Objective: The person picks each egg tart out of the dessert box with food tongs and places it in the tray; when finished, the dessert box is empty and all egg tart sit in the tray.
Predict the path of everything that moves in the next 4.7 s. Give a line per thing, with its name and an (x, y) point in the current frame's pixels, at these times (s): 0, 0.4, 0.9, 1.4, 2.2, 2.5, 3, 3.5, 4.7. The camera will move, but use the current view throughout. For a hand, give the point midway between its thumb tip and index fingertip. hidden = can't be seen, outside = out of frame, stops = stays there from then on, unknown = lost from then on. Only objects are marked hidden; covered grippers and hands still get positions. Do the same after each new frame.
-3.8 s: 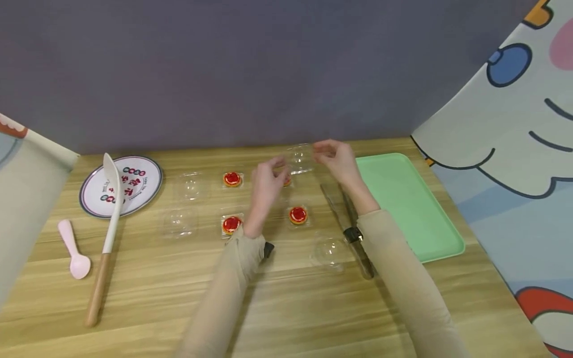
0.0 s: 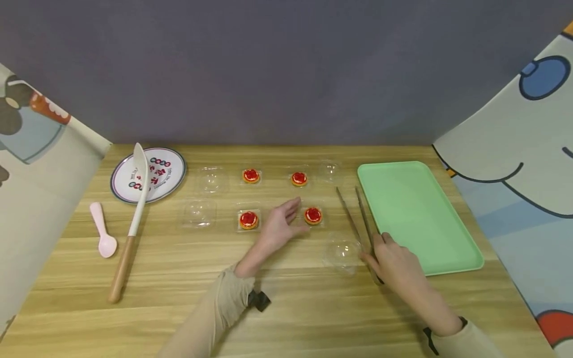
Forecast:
metal food tongs: (364, 235) (363, 235) (364, 232) (368, 221) (381, 212) (365, 223) (356, 222) (352, 220) (397, 210)
red-topped egg tart: (312, 216) (312, 216) (307, 216) (303, 216) (304, 214) (304, 214) (304, 213) (303, 213) (344, 191)
right hand: (373, 257) (372, 253) (376, 251) (390, 237) (402, 227) (385, 233) (374, 232) (369, 230) (419, 221)

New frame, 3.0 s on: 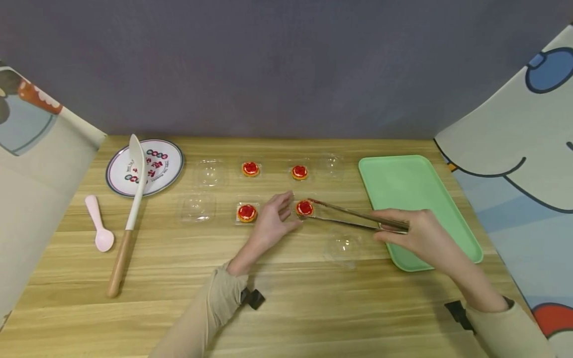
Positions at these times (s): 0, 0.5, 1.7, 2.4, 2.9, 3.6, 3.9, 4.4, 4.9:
metal food tongs: (358, 218) (354, 216) (400, 206) (435, 199) (436, 199) (439, 198) (441, 197) (430, 194) (404, 194)
red-topped egg tart: (304, 208) (304, 208) (346, 186) (384, 179) (390, 180) stops
right hand: (376, 228) (371, 225) (422, 216) (451, 207) (452, 207) (453, 206) (457, 206) (450, 203) (424, 204)

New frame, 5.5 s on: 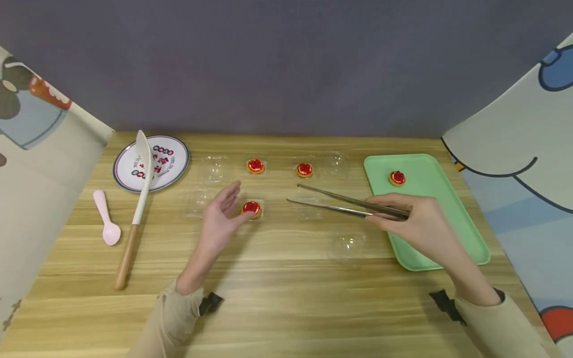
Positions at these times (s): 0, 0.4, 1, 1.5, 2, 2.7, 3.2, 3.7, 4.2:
metal food tongs: (349, 204) (319, 208) (303, 208) (300, 207) (298, 209) (299, 209) (310, 209) (340, 202) (382, 197)
red-topped egg tart: (252, 210) (252, 210) (252, 210) (252, 208) (252, 208) (254, 207) (261, 203) (289, 188) (329, 177)
right hand: (370, 213) (338, 213) (319, 212) (314, 211) (311, 213) (311, 214) (324, 215) (356, 212) (396, 207)

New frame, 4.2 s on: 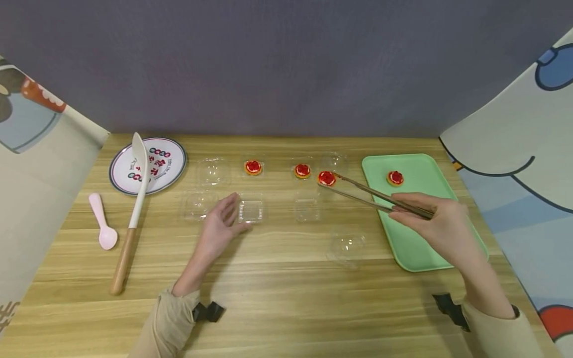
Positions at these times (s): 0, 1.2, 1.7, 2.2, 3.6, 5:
metal food tongs: (381, 198) (454, 195) (466, 201) (468, 201) (460, 196) (309, 170)
red-topped egg tart: (327, 178) (406, 169) (420, 177) stops
right hand: (395, 208) (473, 205) (485, 210) (486, 210) (478, 206) (327, 173)

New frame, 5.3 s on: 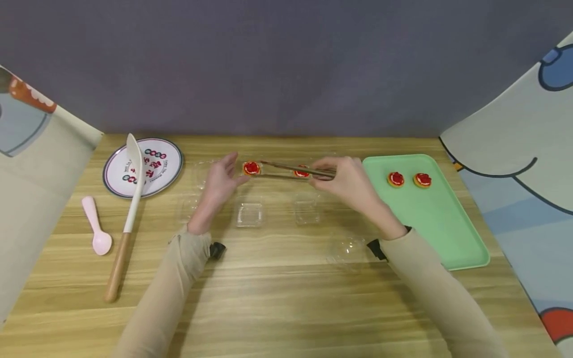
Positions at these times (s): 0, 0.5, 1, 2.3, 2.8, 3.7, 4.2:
metal food tongs: (295, 172) (290, 172) (288, 172) (323, 172) (353, 178) (399, 200) (428, 216)
red-topped egg tart: (252, 169) (252, 169) (254, 170) (278, 161) (304, 163) (348, 175) (375, 188)
right hand: (312, 174) (303, 175) (301, 174) (339, 177) (370, 185) (419, 208) (449, 228)

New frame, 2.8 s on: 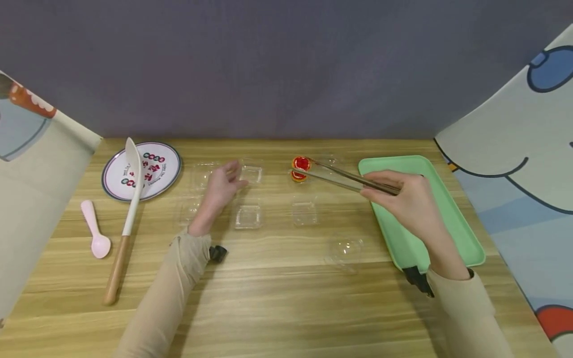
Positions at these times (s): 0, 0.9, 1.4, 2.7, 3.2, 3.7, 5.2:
metal food tongs: (349, 179) (394, 199) (423, 216) (453, 242) (458, 244) (454, 235) (355, 181)
red-topped egg tart: (301, 164) (344, 176) (371, 188) (402, 210) (401, 210) (401, 210) hidden
left hand: (243, 171) (243, 171) (242, 172) (243, 172) (242, 172) (241, 172) (287, 170)
right hand: (366, 186) (414, 208) (443, 226) (473, 254) (481, 256) (476, 248) (369, 184)

